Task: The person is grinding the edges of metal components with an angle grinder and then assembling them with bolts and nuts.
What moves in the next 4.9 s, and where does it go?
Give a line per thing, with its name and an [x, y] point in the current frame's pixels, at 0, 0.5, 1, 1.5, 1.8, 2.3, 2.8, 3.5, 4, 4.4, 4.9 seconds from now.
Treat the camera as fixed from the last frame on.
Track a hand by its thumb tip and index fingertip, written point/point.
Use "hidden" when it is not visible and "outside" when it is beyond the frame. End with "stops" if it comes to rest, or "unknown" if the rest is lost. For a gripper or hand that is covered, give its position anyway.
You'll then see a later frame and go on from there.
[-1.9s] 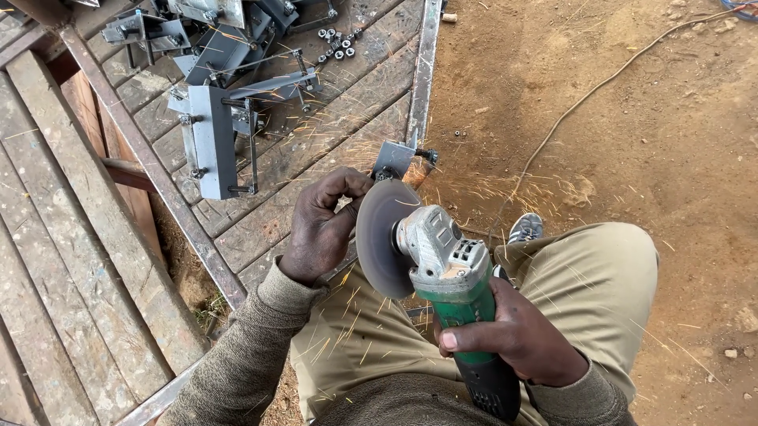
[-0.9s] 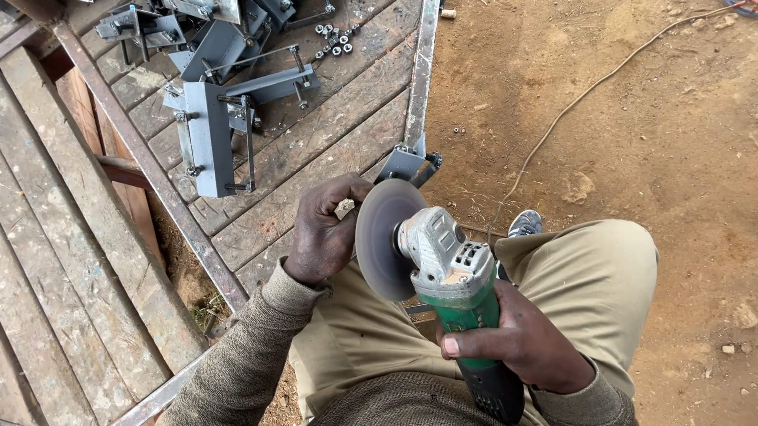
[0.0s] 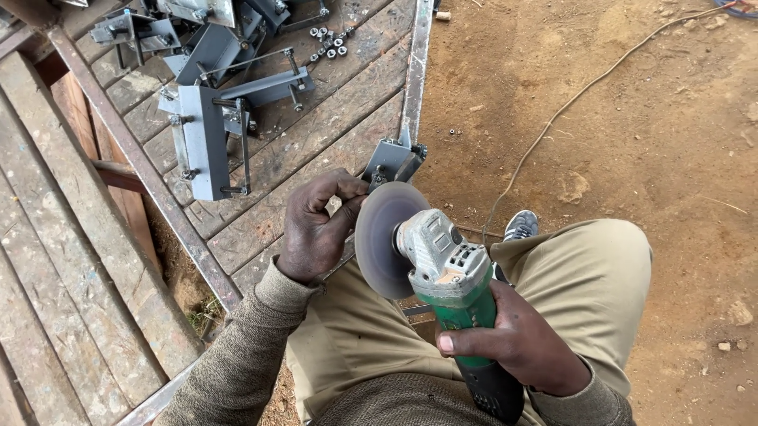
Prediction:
green angle grinder: [456, 286] [470, 279] [481, 239] [466, 239] [459, 239] [479, 237] [479, 241] [467, 213] [494, 211] [502, 232] [483, 259]
gray metal bracket with bolts: [381, 178] [374, 182] [377, 193] [372, 191] [369, 190] [365, 188] [370, 185] [369, 189] [373, 179] [376, 184] [378, 189]
left hand: [367, 193]/[364, 197] [372, 192]/[372, 185] [379, 193]/[379, 185] [359, 200]/[360, 156] [358, 200]/[357, 152] [350, 194]/[349, 153] [372, 191]/[371, 186] [374, 193]/[373, 189] [380, 180]/[370, 179] [389, 187]/[386, 170] [379, 191]/[378, 182]
right hand: [438, 341]/[429, 287] [453, 328]/[444, 289] [453, 279]/[475, 257] [444, 275]/[485, 256] [436, 275]/[478, 258] [451, 273]/[482, 250] [449, 279]/[473, 253] [440, 241]/[485, 227] [455, 241]/[503, 225] [472, 260]/[488, 243] [466, 298]/[464, 281]

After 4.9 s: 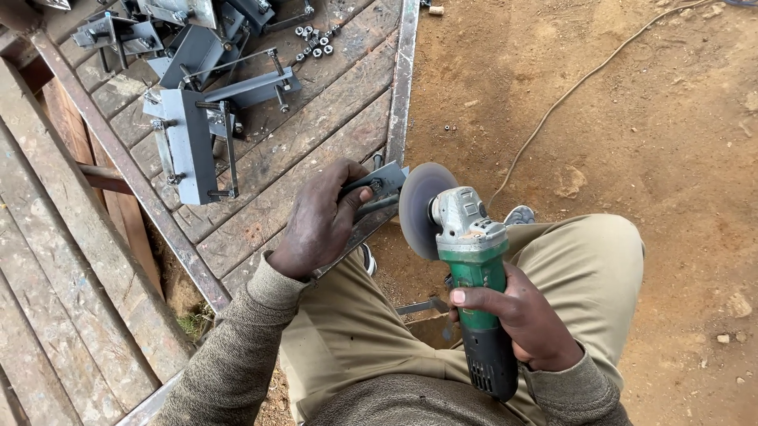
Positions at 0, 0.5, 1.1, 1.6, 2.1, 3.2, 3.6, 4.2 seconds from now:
gray metal bracket with bolts: [364, 189] [361, 194] [360, 196] [358, 195] [347, 179] [339, 175] [345, 184] [347, 212]
left hand: [365, 191]/[364, 182] [361, 196]/[366, 191] [365, 198]/[368, 193] [357, 199]/[360, 191] [350, 201]/[360, 192] [341, 200]/[351, 190] [340, 198]/[336, 179] [339, 194]/[351, 186]
right hand: [454, 298]/[453, 280] [447, 306]/[447, 278] [448, 307]/[449, 278] [450, 312]/[453, 287] [448, 316]/[444, 288] [457, 311]/[453, 288] [452, 306]/[451, 291] [454, 302]/[457, 286]

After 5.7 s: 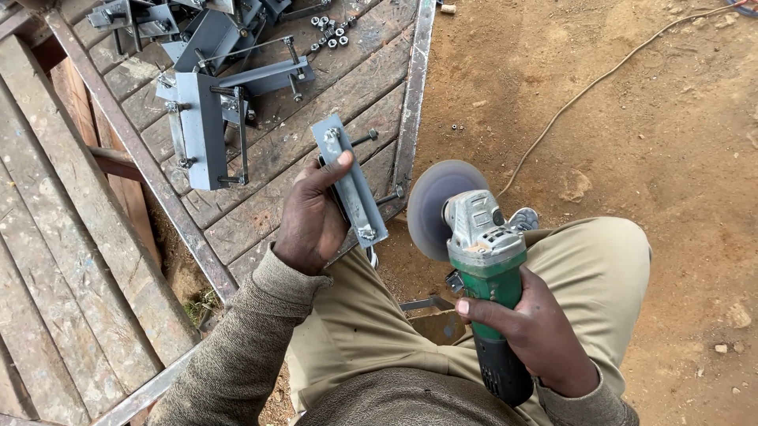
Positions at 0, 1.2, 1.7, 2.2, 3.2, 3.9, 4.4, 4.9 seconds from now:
green angle grinder: [487, 263] [463, 270] [448, 286] [437, 291] [435, 291] [438, 294] [465, 285] [457, 290]
gray metal bracket with bolts: [349, 181] [326, 143] [324, 147] [340, 162] [338, 163] [333, 160] [315, 159] [304, 159]
left hand: [349, 157]/[341, 150] [314, 130]/[292, 119] [313, 139]/[308, 124] [316, 165]/[334, 136] [311, 167]/[328, 132] [302, 158]/[308, 142] [289, 149]/[287, 140] [271, 148]/[270, 140]
right hand: [459, 305]/[466, 296] [439, 313]/[448, 294] [425, 333]/[421, 283] [418, 346]/[412, 293] [415, 342]/[413, 289] [419, 346]/[414, 283] [444, 334]/[441, 307] [440, 336]/[434, 294]

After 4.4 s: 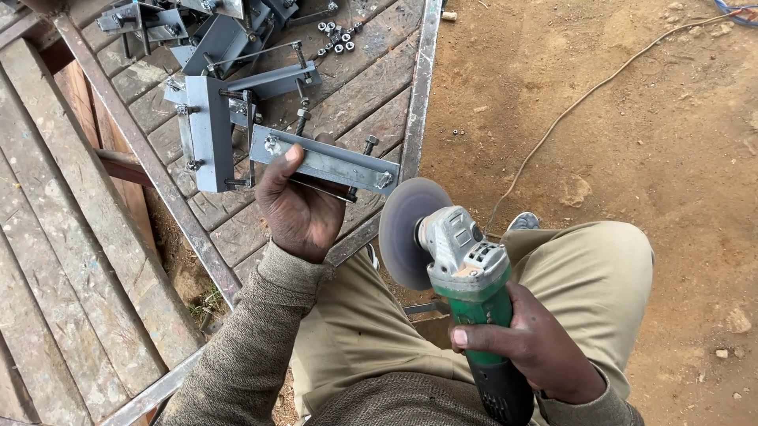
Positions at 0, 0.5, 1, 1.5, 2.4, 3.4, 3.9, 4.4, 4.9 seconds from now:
green angle grinder: [471, 286] [463, 292] [465, 254] [445, 188] [375, 92] [393, 126] [378, 106] [361, 102] [377, 104]
gray metal bracket with bolts: [323, 161] [312, 162] [296, 177] [320, 174] [326, 172] stops
left hand: [298, 151]/[296, 142] [280, 150]/[279, 142] [237, 137]/[294, 142] [319, 137]/[280, 137] [371, 235]/[332, 151] [411, 219]/[370, 199] [440, 201]/[392, 157] [415, 207]/[373, 164] [406, 221]/[386, 160]
right hand: [451, 335]/[448, 308] [447, 338]/[440, 296] [441, 298]/[447, 286] [406, 241]/[417, 222] [343, 120]/[349, 115] [357, 172]/[409, 148] [358, 137]/[368, 134] [339, 131]/[391, 132] [369, 126]/[401, 153]

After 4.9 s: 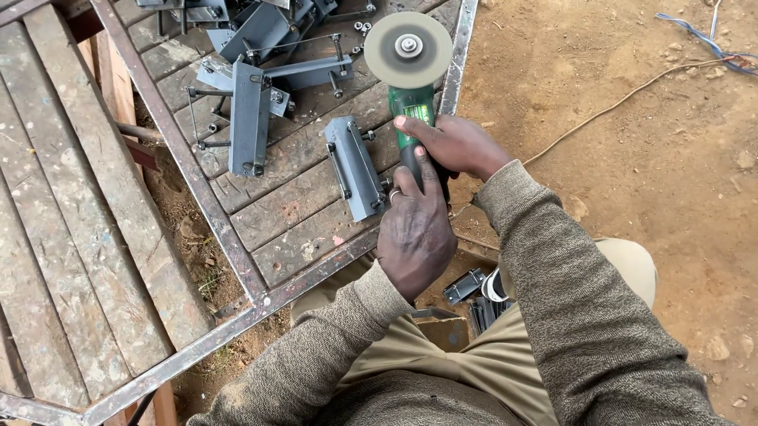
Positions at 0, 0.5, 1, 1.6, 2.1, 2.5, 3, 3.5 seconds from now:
green angle grinder: [411, 104] [411, 131] [478, 133] [549, 73] [537, 68] [495, 83] [567, 270] [567, 270]
gray metal bracket with bolts: [354, 168] [354, 168] [354, 168] [354, 168] [354, 168] [354, 168] [354, 168] [424, 165]
left hand: [432, 219]/[418, 158] [441, 202]/[414, 165] [450, 207]/[418, 160] [447, 157]/[415, 105] [451, 160]/[413, 107] [462, 185]/[427, 135] [398, 163]/[329, 136] [465, 188]/[409, 138]
right hand: [401, 124]/[426, 155] [399, 122]/[438, 128] [442, 167]/[453, 166] [503, 156]/[489, 159] [542, 137]/[526, 146] [521, 153]/[511, 160] [521, 161]/[511, 169] [516, 155]/[511, 164]

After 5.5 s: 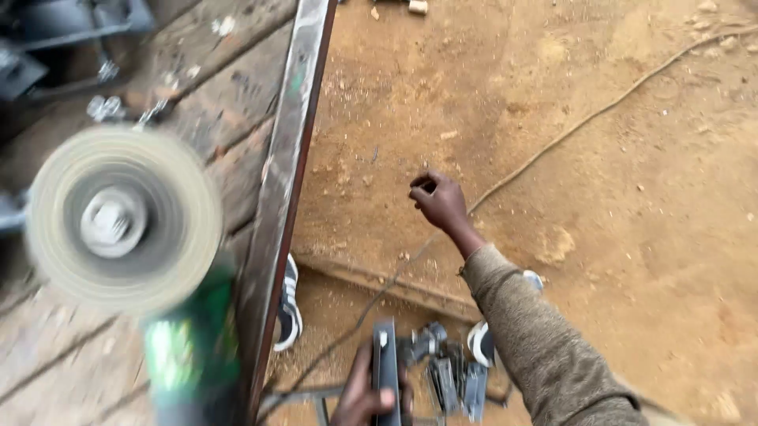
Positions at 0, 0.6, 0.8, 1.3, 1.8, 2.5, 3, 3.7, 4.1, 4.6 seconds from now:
gray metal bracket with bolts: [386, 373] [381, 309] [384, 305] [382, 271] [377, 277] [389, 277] [388, 281] [390, 292] [384, 284] [377, 283]
small steel nut: hidden [440, 245] [445, 262] [436, 319] [422, 339] hidden hidden hidden hidden hidden
left hand: [391, 388]/[385, 333] [368, 273]/[391, 274] [358, 260]/[404, 283] [367, 245]/[385, 238] [360, 262]/[389, 222] [377, 269]/[395, 224] [378, 277]/[393, 224] [382, 288]/[400, 240] [375, 278]/[392, 231] [368, 273]/[383, 225]
right hand: [411, 190]/[410, 188] [440, 234]/[440, 226] [451, 262]/[446, 251] [436, 336]/[432, 308] [422, 357]/[414, 330] [426, 317]/[436, 368] [434, 352]/[434, 339] [426, 328]/[422, 379] [420, 337]/[424, 365] [408, 345]/[424, 339]

